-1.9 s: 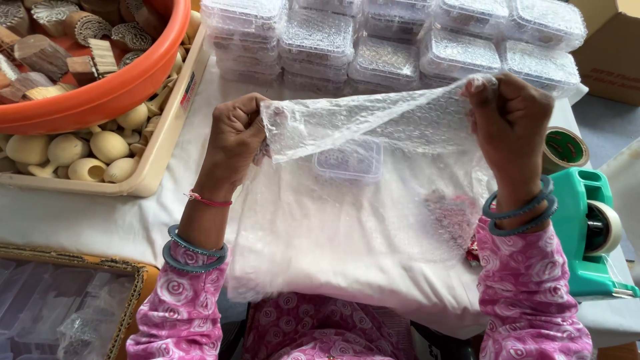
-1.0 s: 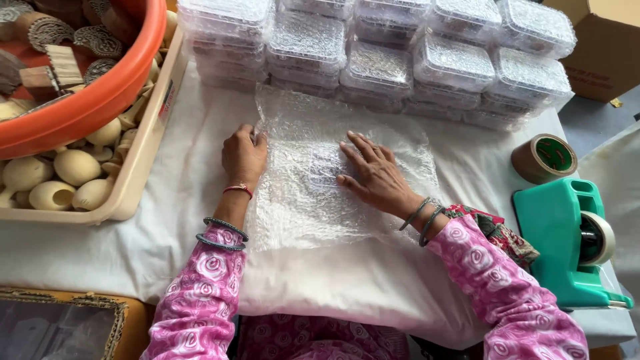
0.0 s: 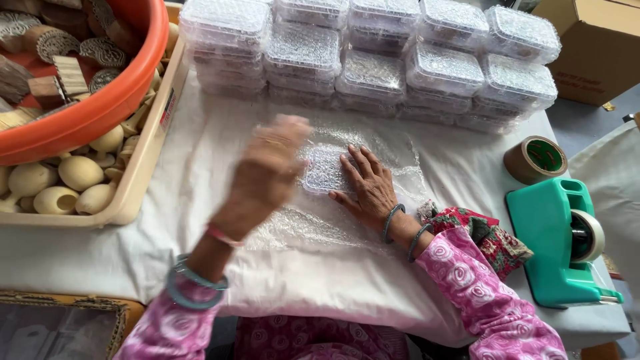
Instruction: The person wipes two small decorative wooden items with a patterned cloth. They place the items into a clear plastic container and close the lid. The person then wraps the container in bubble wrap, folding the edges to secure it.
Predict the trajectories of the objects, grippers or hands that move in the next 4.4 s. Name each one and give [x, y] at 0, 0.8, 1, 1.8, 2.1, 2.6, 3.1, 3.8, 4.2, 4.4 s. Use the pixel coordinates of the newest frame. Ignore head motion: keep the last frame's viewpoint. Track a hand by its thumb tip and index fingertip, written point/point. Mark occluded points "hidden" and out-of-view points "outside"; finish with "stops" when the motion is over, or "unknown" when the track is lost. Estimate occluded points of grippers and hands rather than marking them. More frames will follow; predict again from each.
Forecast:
bubble wrap sheet: [333, 182] [342, 184] [347, 181] [352, 166] [352, 166] [346, 174] [345, 175] [337, 179] stops
clear lidded plastic container: [333, 170] [343, 179] [346, 174] [346, 166] stops
left hand: [311, 171]/[306, 133] [325, 213]/[319, 141] [331, 206]/[320, 133] [250, 128]/[242, 132] [332, 170]/[326, 145] [338, 187]/[342, 168] [332, 183]/[341, 171] [332, 179]/[344, 171] [323, 164]/[349, 141] [332, 173]/[344, 150]
right hand: [331, 195]/[344, 156] [361, 217]/[373, 147] [366, 210]/[374, 146] [461, 138]/[463, 129] [384, 139]/[387, 109] [368, 123]/[373, 109] [369, 121]/[370, 115] [359, 132]/[365, 134] [356, 173]/[353, 167] [356, 179]/[351, 170]

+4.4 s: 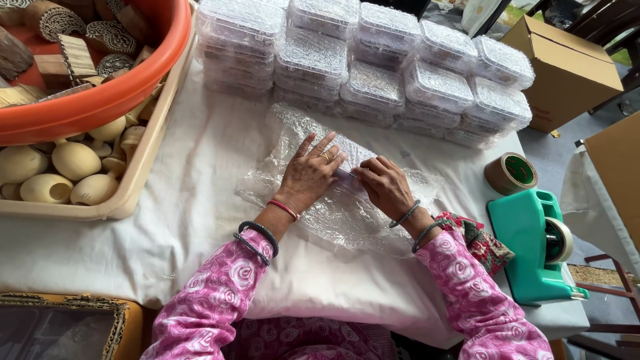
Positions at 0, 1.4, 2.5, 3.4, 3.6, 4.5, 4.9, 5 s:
bubble wrap sheet: [342, 182] [346, 183] [349, 183] [351, 175] [351, 171] stops
left hand: [334, 174]/[348, 152] [333, 186]/[332, 163] [332, 187]/[338, 158] [349, 183]/[336, 161] [344, 192]/[334, 161] [337, 155]/[330, 158] [335, 149]/[332, 160] [335, 147]/[331, 158]
right hand: [358, 179]/[354, 171] [367, 200]/[375, 161] [366, 196]/[370, 172] [376, 173]/[379, 174] [372, 156]/[373, 159] [356, 182]/[359, 157] [353, 180]/[358, 160] [355, 179]/[358, 166]

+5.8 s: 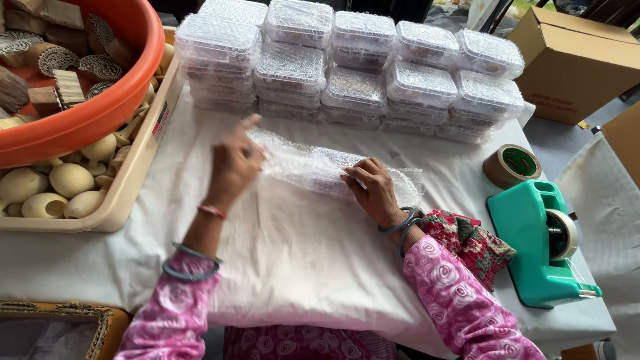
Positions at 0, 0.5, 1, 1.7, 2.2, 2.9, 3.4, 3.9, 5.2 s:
bubble wrap sheet: [328, 169] [336, 168] [342, 174] [338, 173] [337, 175] [342, 175] [342, 176] [330, 173] [325, 177]
left hand: [258, 146]/[255, 137] [329, 181]/[324, 158] [324, 175]/[320, 163] [324, 173]/[318, 163] [322, 171]/[318, 165] [322, 166]/[314, 162] [325, 168]/[316, 167] [314, 152]/[305, 152] [298, 186]/[291, 171]
right hand: [344, 178]/[344, 170] [344, 180]/[347, 173] [373, 188]/[370, 163] [360, 180]/[360, 158] [368, 174]/[376, 186] [369, 175]/[391, 192] [368, 166]/[373, 147] [335, 179]/[350, 151] [349, 169]/[349, 155]

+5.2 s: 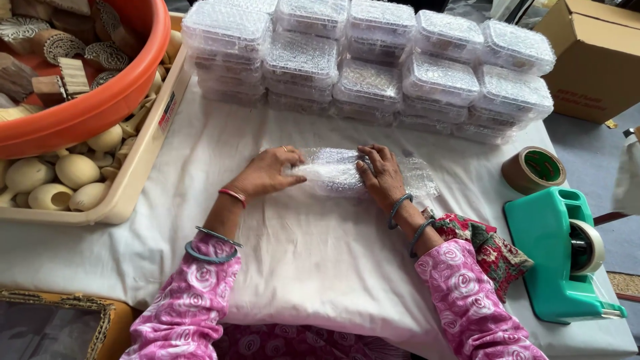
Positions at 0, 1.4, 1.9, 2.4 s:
left hand: [307, 181]/[300, 165] [287, 168]/[288, 151] [350, 185]/[344, 157] [340, 190]/[335, 172]
right hand: [359, 163]/[360, 149] [358, 165]/[358, 150] [356, 168]/[358, 153] [347, 175]/[357, 151]

